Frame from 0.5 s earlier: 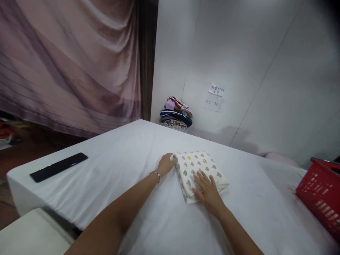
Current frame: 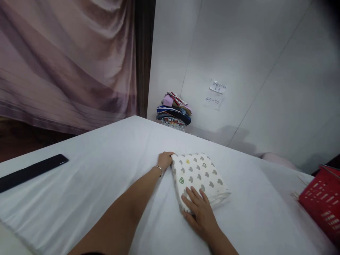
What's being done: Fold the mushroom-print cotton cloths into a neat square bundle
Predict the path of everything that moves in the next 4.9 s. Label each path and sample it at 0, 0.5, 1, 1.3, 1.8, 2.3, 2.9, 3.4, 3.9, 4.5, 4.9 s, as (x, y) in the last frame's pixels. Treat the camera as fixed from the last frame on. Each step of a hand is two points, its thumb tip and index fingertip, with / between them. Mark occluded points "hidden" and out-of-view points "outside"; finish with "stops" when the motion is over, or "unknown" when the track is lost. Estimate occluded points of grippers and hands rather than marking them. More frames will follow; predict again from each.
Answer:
left hand: (170, 158)/(175, 156) (170, 158)/(175, 156) (170, 163)/(171, 157) (175, 167)/(175, 161) (185, 181)/(187, 173) (198, 212)/(203, 197) (197, 211)/(203, 197) (198, 212)/(204, 198) (201, 206)/(202, 203) (200, 200)/(199, 203) (198, 196)/(195, 203)
right hand: (186, 213)/(181, 197) (187, 212)/(181, 198) (187, 211)/(181, 198) (186, 212)/(181, 198) (187, 215)/(184, 199) (239, 191)/(234, 189) (229, 190)/(228, 195) (231, 191)/(230, 188) (226, 196)/(220, 189) (224, 194)/(217, 188) (220, 194)/(215, 190)

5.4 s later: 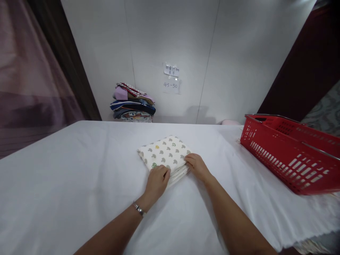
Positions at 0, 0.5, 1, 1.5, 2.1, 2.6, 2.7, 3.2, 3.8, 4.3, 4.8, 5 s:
left hand: (169, 170)/(168, 179) (172, 176)/(172, 177) (171, 176)/(172, 175) (170, 176)/(172, 178) (172, 175)/(172, 178) stops
right hand: (186, 163)/(183, 161) (189, 162)/(185, 161) (189, 163)/(185, 162) (190, 165)/(185, 163) (186, 165)/(182, 164) (186, 165)/(182, 165) (186, 165)/(182, 165) (186, 169)/(180, 166) stops

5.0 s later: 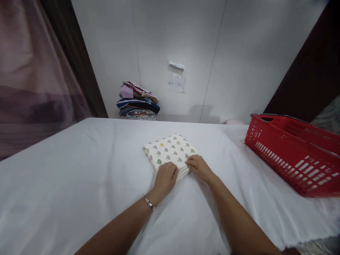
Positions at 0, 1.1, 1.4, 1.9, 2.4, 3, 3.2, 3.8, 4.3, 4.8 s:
folded white mushroom-print cloth: (170, 152) (171, 152) (171, 151) (170, 154) (167, 153) (171, 162) (172, 160) (172, 164) (173, 158) (170, 155)
left hand: (177, 169)/(177, 173) (178, 169)/(178, 172) (179, 170)/(178, 172) (179, 172)/(180, 174) (179, 173)/(180, 176) (163, 149)/(160, 144) (160, 150)/(154, 144) (160, 151)/(155, 145) (156, 148)/(147, 146) (157, 143)/(153, 137)
right hand: (187, 164)/(184, 164) (188, 166)/(184, 163) (189, 163)/(186, 164) (190, 167)/(187, 167) (177, 147)/(174, 139) (176, 151)/(177, 144) (175, 150)/(177, 144) (168, 142)/(171, 136) (185, 146)/(187, 141) (192, 161)/(194, 159)

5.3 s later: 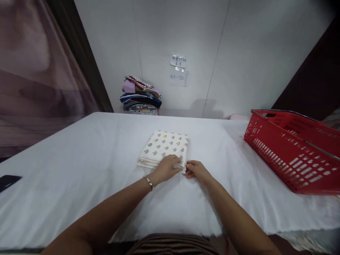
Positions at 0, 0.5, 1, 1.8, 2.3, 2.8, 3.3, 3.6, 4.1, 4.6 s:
left hand: (183, 170)/(182, 165) (182, 165)/(183, 166) (181, 169)/(182, 169) (174, 173)/(177, 172) (147, 152)/(145, 155) (144, 154)/(144, 151) (147, 161)/(150, 161) (148, 160)/(150, 163) stops
right hand: (185, 166)/(185, 165) (185, 167)/(187, 163) (186, 167)/(187, 164) (171, 148)/(174, 140) (172, 152)/(175, 146) (163, 160)/(161, 160) (161, 162)/(159, 164) (162, 160)/(161, 164) (163, 162)/(163, 166) (160, 164)/(161, 167)

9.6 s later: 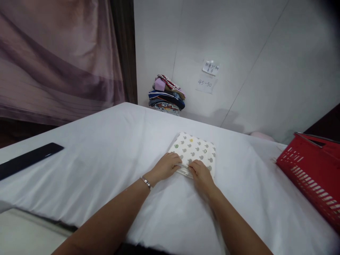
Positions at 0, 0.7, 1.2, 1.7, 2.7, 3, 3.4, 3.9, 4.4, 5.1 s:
left hand: (180, 166)/(181, 166) (183, 165)/(183, 167) (182, 165)/(183, 166) (180, 167)/(181, 170) (176, 164)/(180, 165) (174, 164)/(179, 164) (174, 163)/(178, 165) (171, 166)/(177, 166) (175, 167)/(177, 168) (177, 168)/(178, 168)
right hand: (190, 167)/(187, 169) (189, 167)/(188, 169) (190, 167)/(187, 168) (190, 168)/(187, 168) (189, 169)/(187, 170) (189, 170)/(186, 168) (199, 174)/(192, 171) (195, 177)/(189, 172) stops

